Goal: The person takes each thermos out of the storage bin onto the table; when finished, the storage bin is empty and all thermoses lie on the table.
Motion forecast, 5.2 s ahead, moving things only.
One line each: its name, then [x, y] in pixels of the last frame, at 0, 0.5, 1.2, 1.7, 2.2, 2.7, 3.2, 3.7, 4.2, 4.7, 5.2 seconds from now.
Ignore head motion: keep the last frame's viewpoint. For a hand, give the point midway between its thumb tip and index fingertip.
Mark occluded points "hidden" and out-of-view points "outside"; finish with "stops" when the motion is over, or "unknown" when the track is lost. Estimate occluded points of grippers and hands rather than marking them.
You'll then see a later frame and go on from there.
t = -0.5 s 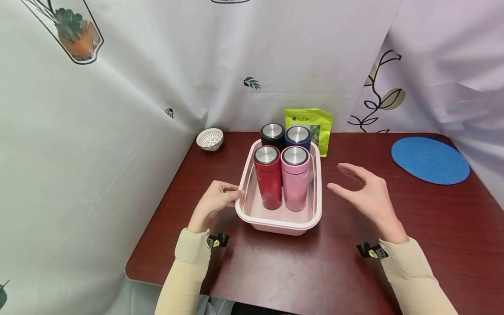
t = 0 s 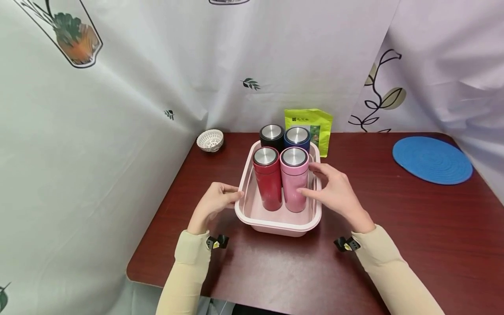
pink thermos: [295, 179] [295, 179] [298, 181] [303, 175] [316, 165] [339, 152] [361, 144] [361, 144] [349, 150] stops
right hand: [302, 178] [293, 179] [296, 181] [300, 174] [315, 163] [338, 155] [360, 144] [362, 140] [350, 148] stops

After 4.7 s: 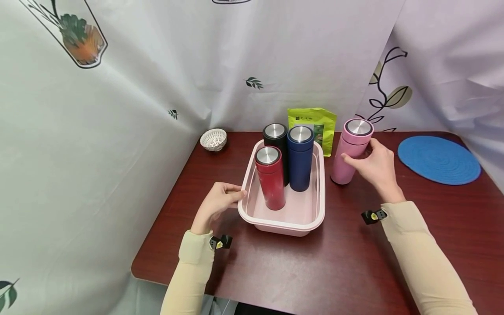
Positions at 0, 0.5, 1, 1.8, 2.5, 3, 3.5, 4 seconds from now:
right hand: [352, 149] [352, 148] [353, 144] [369, 140] [334, 147] [309, 153] [298, 152] [297, 154]

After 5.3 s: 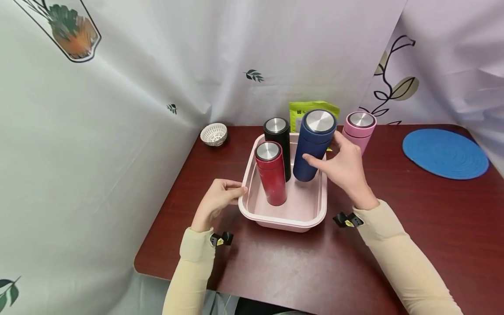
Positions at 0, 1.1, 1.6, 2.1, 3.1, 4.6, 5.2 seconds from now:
dark blue thermos: [313, 145] [353, 130] [364, 133] [367, 142] [386, 150] [395, 151] [394, 152]
right hand: [311, 145] [350, 133] [361, 134] [366, 142] [386, 145] [400, 145] [418, 141]

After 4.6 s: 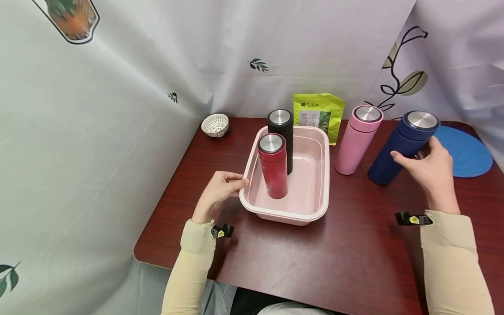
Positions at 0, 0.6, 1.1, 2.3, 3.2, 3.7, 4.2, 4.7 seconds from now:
right hand: [407, 142] [426, 138] [435, 135] [355, 148] [300, 161] [283, 163] [276, 163] [271, 165]

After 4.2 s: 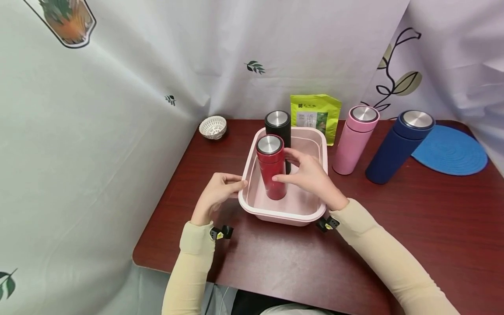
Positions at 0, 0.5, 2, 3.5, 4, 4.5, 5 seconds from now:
red thermos: [272, 167] [272, 167] [282, 163] [334, 141] [359, 137] [377, 138] [394, 142]
right hand: [275, 164] [270, 166] [280, 165] [332, 145] [358, 141] [376, 143] [391, 148]

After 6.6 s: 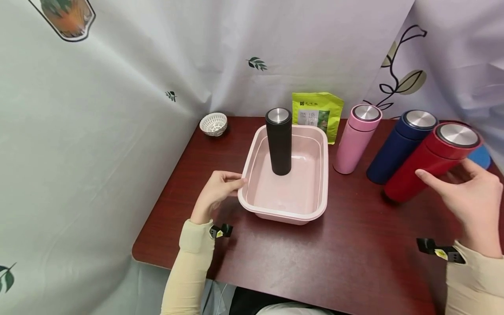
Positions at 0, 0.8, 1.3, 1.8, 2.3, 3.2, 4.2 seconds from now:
red thermos: [430, 163] [449, 160] [450, 158] stops
right hand: [436, 161] [458, 156] [460, 153] [472, 149] [491, 146] [426, 141] [327, 138]

